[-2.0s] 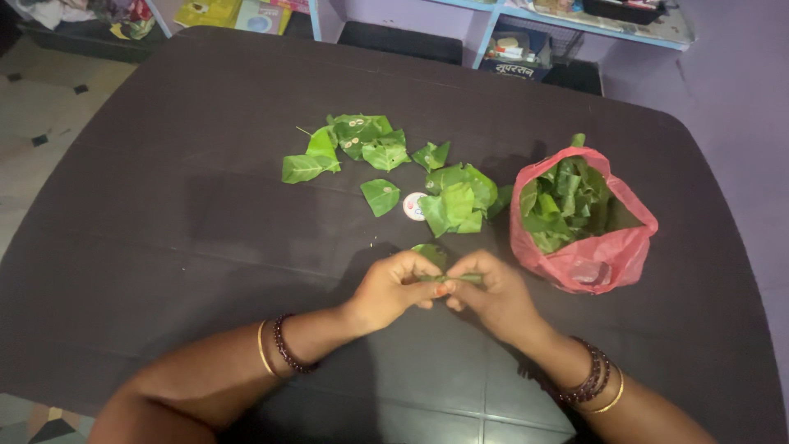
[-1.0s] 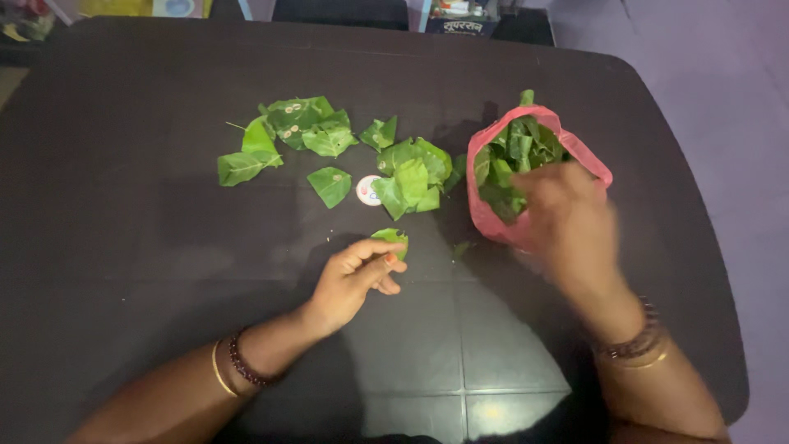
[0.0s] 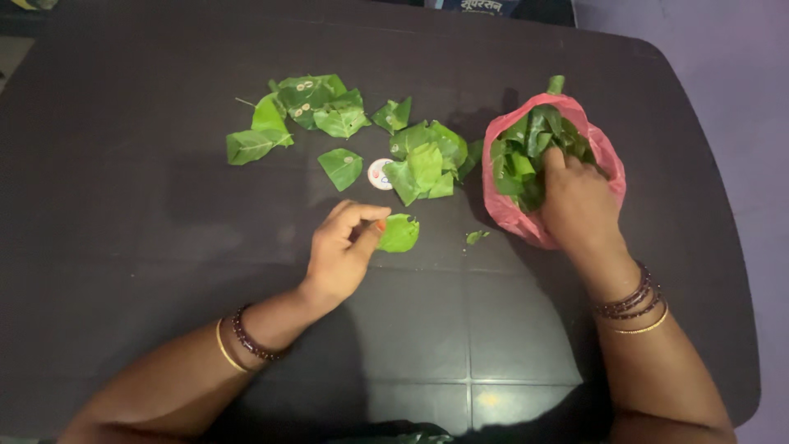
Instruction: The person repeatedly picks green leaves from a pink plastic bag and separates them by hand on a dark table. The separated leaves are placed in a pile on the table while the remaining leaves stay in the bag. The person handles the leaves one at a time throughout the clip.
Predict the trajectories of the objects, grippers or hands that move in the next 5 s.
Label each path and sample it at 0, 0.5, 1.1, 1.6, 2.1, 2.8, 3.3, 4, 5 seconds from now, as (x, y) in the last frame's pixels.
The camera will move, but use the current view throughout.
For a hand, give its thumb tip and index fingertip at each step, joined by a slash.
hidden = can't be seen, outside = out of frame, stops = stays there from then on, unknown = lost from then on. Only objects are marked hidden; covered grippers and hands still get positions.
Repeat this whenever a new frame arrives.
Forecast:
round bright green leaf piece: (398, 233) (398, 233) (398, 233) (404, 255) (394, 261) (378, 229) (396, 245) (409, 262) (407, 273)
left hand: (381, 226)/(386, 213) (392, 250)/(389, 213) (366, 230)/(380, 215) (368, 245)/(388, 231) (397, 249)/(396, 260) (378, 228)/(377, 222) (394, 246)/(393, 239) (412, 265)/(410, 259) (412, 265)/(415, 264)
right hand: (546, 185)/(553, 167) (515, 234)/(505, 222) (509, 214)/(509, 209) (427, 277)/(421, 256) (430, 276)/(407, 258) (432, 297)/(417, 287) (469, 235)/(467, 217) (428, 254)/(430, 252) (426, 255)/(421, 251)

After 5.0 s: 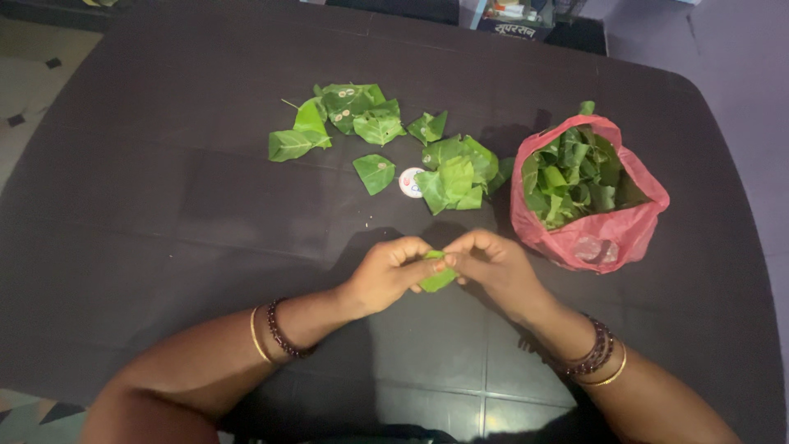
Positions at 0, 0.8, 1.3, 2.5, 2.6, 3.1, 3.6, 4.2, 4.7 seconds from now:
round bright green leaf piece: (436, 273) (434, 275) (432, 277) (430, 269) (431, 270) (430, 272) (443, 267) (441, 268) (444, 256)
left hand: (438, 267)/(440, 267) (432, 259)/(441, 265) (436, 259)/(438, 267) (428, 261)/(428, 252) (426, 262)/(428, 253) (421, 262)/(428, 256) (436, 260)/(437, 267) (435, 256)/(442, 267) (433, 260)/(435, 260)
right hand: (453, 259)/(448, 255) (450, 261)/(443, 253) (448, 269)/(448, 258) (447, 270)/(442, 262) (447, 271)/(441, 263) (450, 276)/(442, 268) (449, 269)/(445, 251) stops

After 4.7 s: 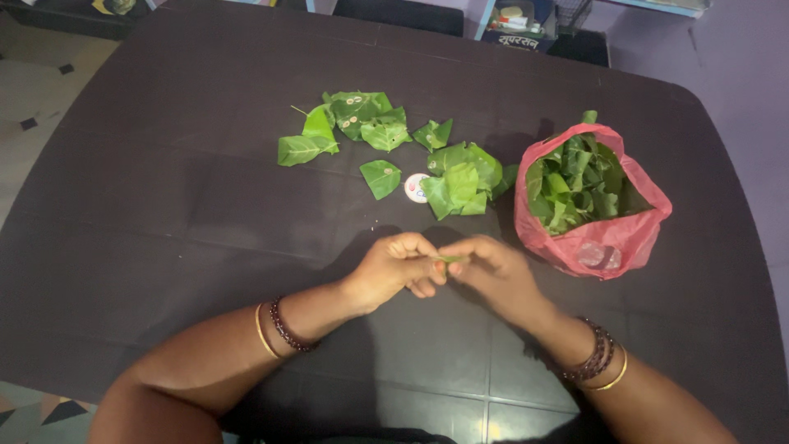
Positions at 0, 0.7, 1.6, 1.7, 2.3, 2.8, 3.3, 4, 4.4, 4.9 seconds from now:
light green leaf piece: (462, 183) (462, 183) (462, 183) (462, 183) (462, 183) (443, 255) (440, 273) (435, 280) (430, 275) (432, 273)
left hand: (436, 262)/(438, 263) (434, 266)/(432, 259) (435, 271)/(441, 256) (438, 276)/(442, 262) (442, 281)/(442, 274) (422, 253)/(421, 225) (438, 281)/(438, 279) (435, 268)/(440, 272) stops
right hand: (454, 266)/(445, 254) (452, 270)/(449, 260) (589, 190)/(594, 191) (583, 195)/(590, 200) (456, 229)/(452, 194) (473, 264)/(465, 250) (450, 265)/(444, 254) (449, 266)/(442, 253) (449, 271)/(449, 262) (449, 263)/(445, 264)

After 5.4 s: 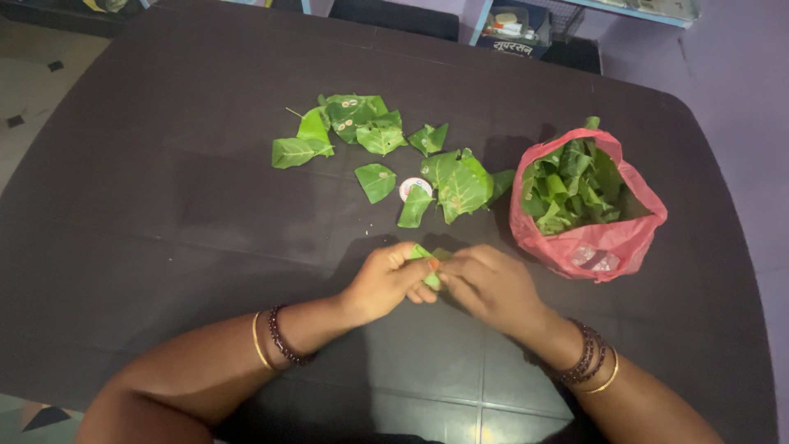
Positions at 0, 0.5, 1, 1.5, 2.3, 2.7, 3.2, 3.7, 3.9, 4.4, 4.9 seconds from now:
light green leaf piece: (428, 268) (428, 261) (432, 259) (431, 256) (610, 179) (610, 184) (609, 191) stops
left hand: (430, 263)/(434, 271) (437, 265)/(437, 274) (438, 264)/(437, 272) (432, 260)/(436, 268) (433, 263)/(439, 260) (424, 256)/(431, 242) (423, 266)/(432, 248) (443, 295)/(439, 260) (441, 282)/(436, 274) (429, 279)/(450, 263) (438, 291)/(439, 284)
right hand: (447, 279)/(446, 267) (448, 275)/(450, 268) (448, 269)/(452, 266) (448, 269)/(449, 264) (614, 195)/(615, 196) (591, 205)/(595, 198) (458, 289)/(448, 268) (465, 273)/(465, 266) (469, 261)/(468, 255) (466, 257)/(461, 250) (460, 266)/(460, 262)

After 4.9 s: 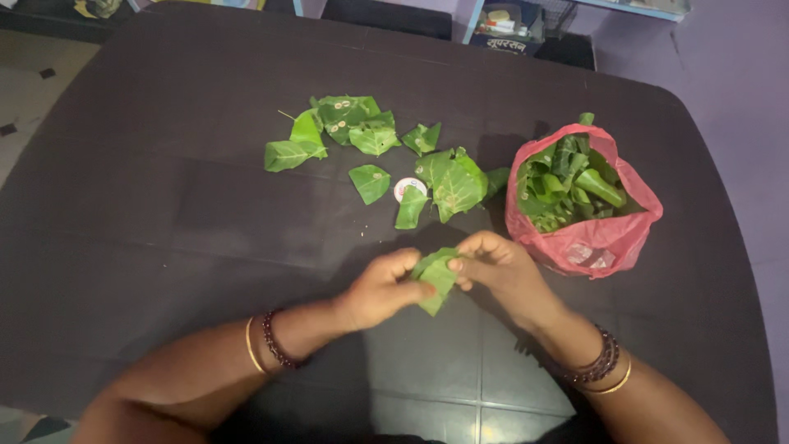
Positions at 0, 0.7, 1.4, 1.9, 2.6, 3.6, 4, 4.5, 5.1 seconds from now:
dull green leaf piece: (435, 279) (420, 302) (423, 301) (423, 295) (423, 296) (424, 294) (428, 281) (426, 288) (428, 266)
left hand: (433, 291)/(434, 284) (432, 289)/(438, 285) (439, 277)/(435, 289) (427, 271)/(437, 274) (431, 272)/(431, 284) (430, 267)/(432, 276) (431, 267)/(434, 270) (432, 272)/(435, 284) (440, 281)/(441, 282)
right hand: (454, 265)/(455, 261) (446, 278)/(444, 265) (446, 280)/(448, 273) (444, 285)/(443, 263) (441, 287)/(445, 277) (445, 285)/(446, 277) (447, 270)/(445, 267) (444, 281)/(443, 275) (448, 270)/(450, 268)

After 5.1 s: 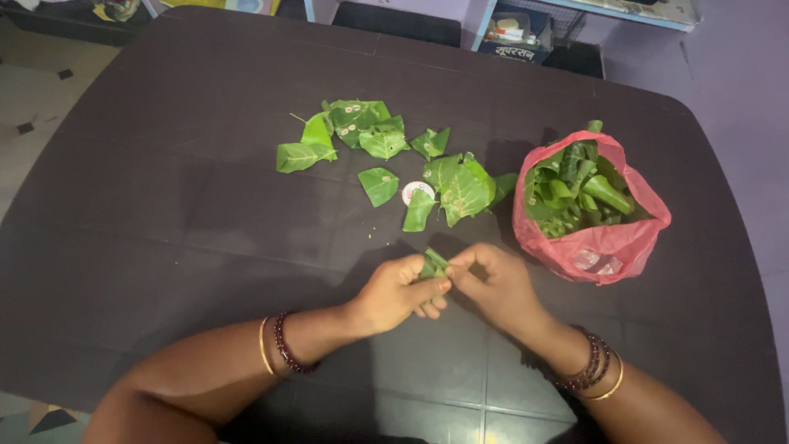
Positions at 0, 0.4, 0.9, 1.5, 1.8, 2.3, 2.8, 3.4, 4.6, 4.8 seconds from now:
dull green leaf piece: (433, 268) (430, 279) (433, 272) (430, 264) (431, 262) (432, 265) (623, 160) (613, 161) hidden hidden
left hand: (445, 283)/(445, 284) (439, 272)/(440, 284) (436, 268)/(443, 277) (431, 262)/(439, 270) (428, 264)/(439, 254) (432, 273)/(438, 243) (434, 274)/(446, 252) (429, 272)/(442, 259) (420, 254)/(425, 212) (414, 253)/(415, 233)
right hand: (453, 272)/(455, 270) (451, 285)/(451, 279) (449, 274)/(453, 268) (450, 273)/(445, 260) (448, 273)/(449, 265) (455, 286)/(450, 276) (640, 176)/(637, 169) (624, 174)/(627, 175) (584, 218)/(586, 213) (562, 224)/(558, 210)

